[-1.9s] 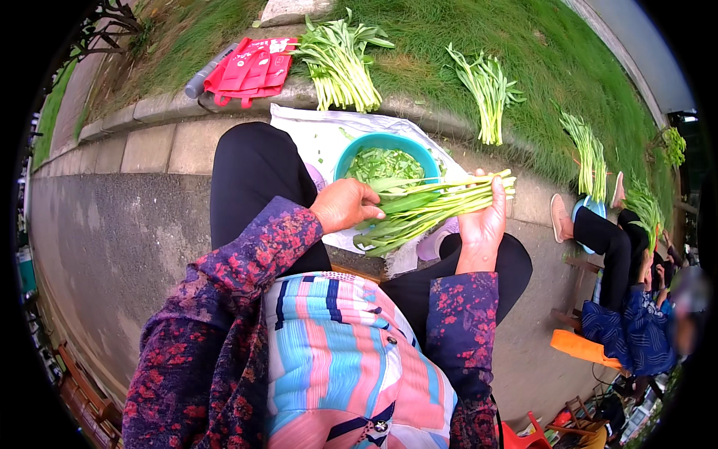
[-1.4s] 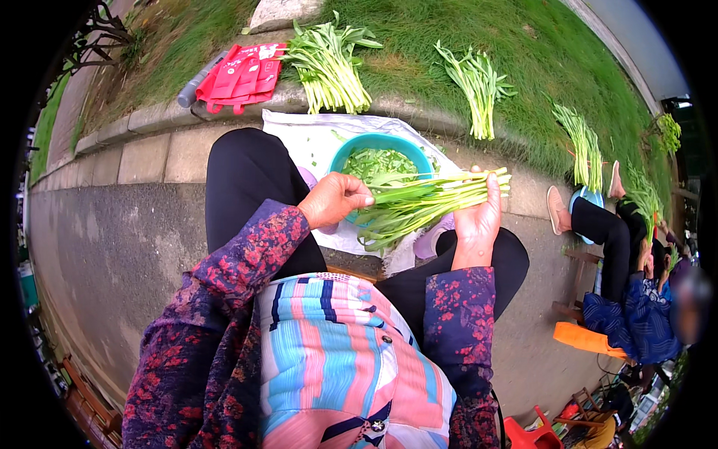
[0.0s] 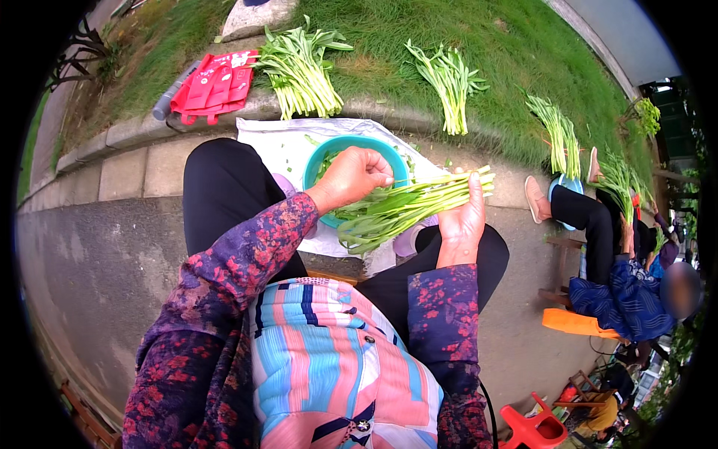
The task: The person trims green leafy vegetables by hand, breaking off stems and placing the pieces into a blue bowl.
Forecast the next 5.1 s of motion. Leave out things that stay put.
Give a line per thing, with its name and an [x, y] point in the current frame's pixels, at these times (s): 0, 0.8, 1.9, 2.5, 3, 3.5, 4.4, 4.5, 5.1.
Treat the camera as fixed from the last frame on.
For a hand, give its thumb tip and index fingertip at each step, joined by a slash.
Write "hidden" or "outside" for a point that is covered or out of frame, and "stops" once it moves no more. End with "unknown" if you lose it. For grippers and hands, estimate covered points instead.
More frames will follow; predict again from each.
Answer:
bunch of leafy green stalks: [411, 204] [411, 203] [411, 198] [391, 210] [376, 212] [361, 202] [336, 176] stops
left hand: [388, 180]/[387, 180] [368, 184]/[366, 188] [346, 155]/[343, 162] [397, 181]/[394, 153] [398, 198]/[414, 193] [377, 160]/[390, 166] [340, 130]/[352, 128] [341, 130]/[352, 129] [337, 121]/[351, 126]
right hand: [475, 176]/[468, 170] [474, 173]/[469, 170] [479, 175]/[473, 170] [437, 174]/[431, 164] [398, 173]/[385, 172] [400, 174]/[405, 166] [376, 201]/[380, 196] [377, 203]/[380, 200] [386, 193]/[384, 196]

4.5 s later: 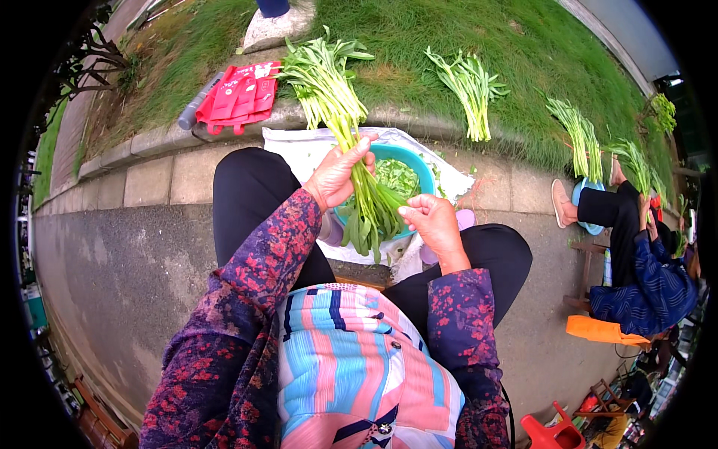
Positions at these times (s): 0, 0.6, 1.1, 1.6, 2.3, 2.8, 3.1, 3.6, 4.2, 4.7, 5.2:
bunch of leafy green stalks: [361, 183] [365, 187] [360, 181] [359, 186] [374, 196] [357, 191] [368, 199] [375, 202] [383, 206] [381, 204] [373, 201]
left hand: [365, 140]/[376, 138] [361, 131]/[375, 136] [338, 121]/[356, 125] [371, 150]/[377, 147] [388, 168]/[385, 167] [362, 153]/[360, 156] [386, 172]/[383, 172] [397, 185]/[395, 183] [403, 188]/[401, 188] [402, 184]/[398, 184] [386, 175]/[382, 175]
right hand: [402, 211]/[404, 208] [411, 201]/[409, 204] [429, 189]/[427, 191] [424, 186]/[424, 181] [415, 190]/[411, 192] [434, 185]/[435, 178] [417, 188]/[415, 184] [410, 198]/[411, 201] [419, 193]/[415, 196] [426, 190]/[422, 191] [426, 185]/[425, 183]

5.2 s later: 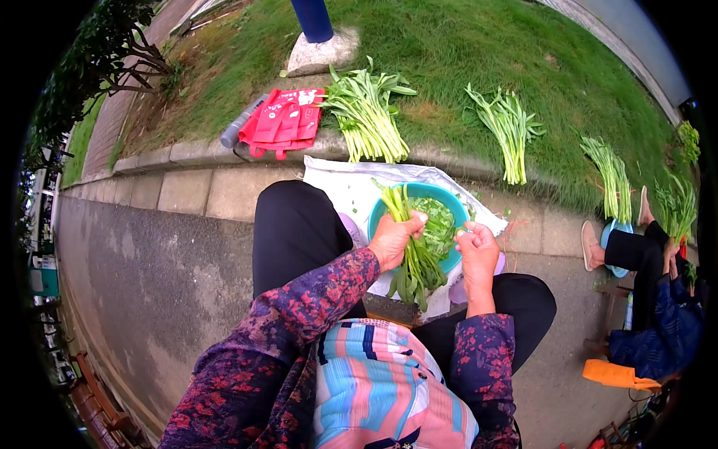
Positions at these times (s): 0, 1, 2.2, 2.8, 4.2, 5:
left hand: [425, 218]/[421, 218] [434, 230]/[431, 230] [393, 195]/[416, 203] [435, 244]/[437, 245] [407, 213]/[412, 217] [411, 214]/[416, 206]
right hand: [462, 230]/[461, 228] [450, 229]/[450, 226] [465, 230]/[464, 224] [462, 227]/[463, 221] [516, 225]/[511, 224] [488, 225]/[490, 219]

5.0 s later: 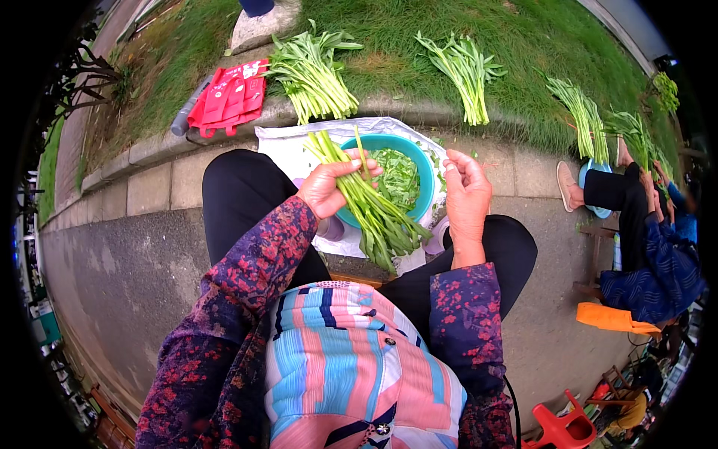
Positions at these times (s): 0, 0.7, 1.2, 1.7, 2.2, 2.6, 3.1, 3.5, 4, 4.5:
bunch of leafy green stalks: [365, 200] [365, 199] [356, 185] [365, 188] [355, 194] [353, 192] [353, 199] [358, 194] [365, 195] [368, 196]
left hand: [359, 162]/[365, 154] [378, 170]/[387, 164] [387, 173]/[386, 170] [393, 185]/[389, 183] [388, 193]/[384, 189] [385, 191]/[380, 189] [383, 181]/[380, 182] [353, 150]/[357, 148] [364, 158]/[376, 152] [376, 166]/[384, 155]
right hand: [446, 164]/[447, 157] [406, 177]/[410, 178] [404, 180]/[410, 183] [417, 173]/[418, 169] [413, 184]/[413, 177] [414, 183]/[414, 179] [437, 166]/[431, 164] [451, 162]/[449, 154] [378, 190]/[385, 187] [381, 191]/[388, 192]

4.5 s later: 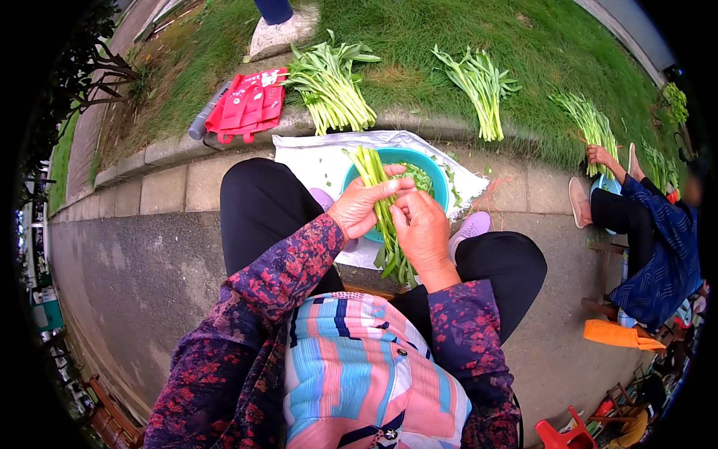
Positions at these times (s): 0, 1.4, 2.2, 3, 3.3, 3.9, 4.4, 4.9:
bunch of leafy green stalks: [385, 211] [364, 183] [351, 177] [338, 170] [340, 173] [379, 212] [384, 217] [389, 221]
left hand: [394, 182]/[402, 171] [391, 200]/[411, 183] [381, 187]/[392, 178] [384, 189]/[391, 175] [388, 184]/[398, 169] [386, 182]/[402, 164] [392, 189]/[414, 169] [403, 198]/[420, 173]
right hand: [397, 206]/[404, 207] [418, 218]/[427, 211] [427, 210]/[429, 203] [420, 216]/[424, 215] [425, 206]/[429, 209] [460, 195]/[454, 202] [422, 206]/[422, 200] [409, 205]/[410, 203]

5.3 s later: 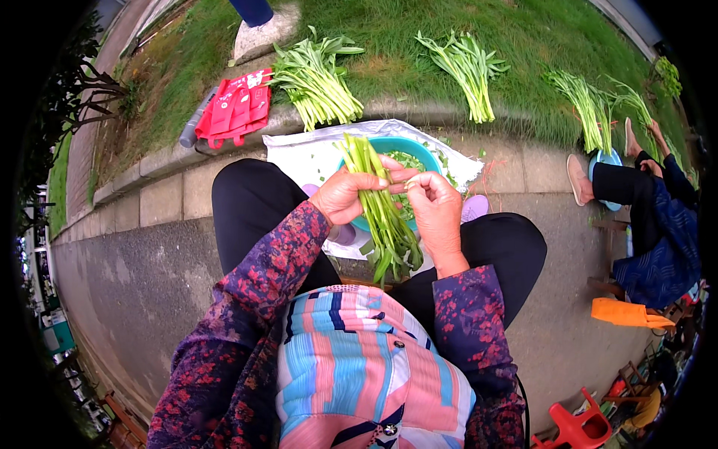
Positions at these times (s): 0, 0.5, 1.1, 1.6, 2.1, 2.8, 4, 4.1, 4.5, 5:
bunch of leafy green stalks: [379, 207] [351, 174] [350, 171] [349, 169] [345, 178] [340, 186] [342, 177] [342, 178] [343, 181] [348, 180]
left hand: [385, 183]/[398, 164] [301, 134]/[306, 110] [295, 129]/[302, 134] [312, 140]/[309, 122] [310, 149]/[305, 132] [315, 152]/[310, 139] [302, 145]/[297, 128] [299, 147]/[295, 129] [324, 150]/[323, 133] [341, 154]/[339, 140]
right hand: [410, 183]/[407, 185] [456, 164]/[454, 167] [413, 184]/[421, 164] [413, 190]/[415, 183] [428, 176]/[430, 174] [391, 193]/[390, 186] [442, 169]/[443, 164] [442, 169]/[443, 162] [416, 176]/[417, 173] [392, 193]/[395, 193]

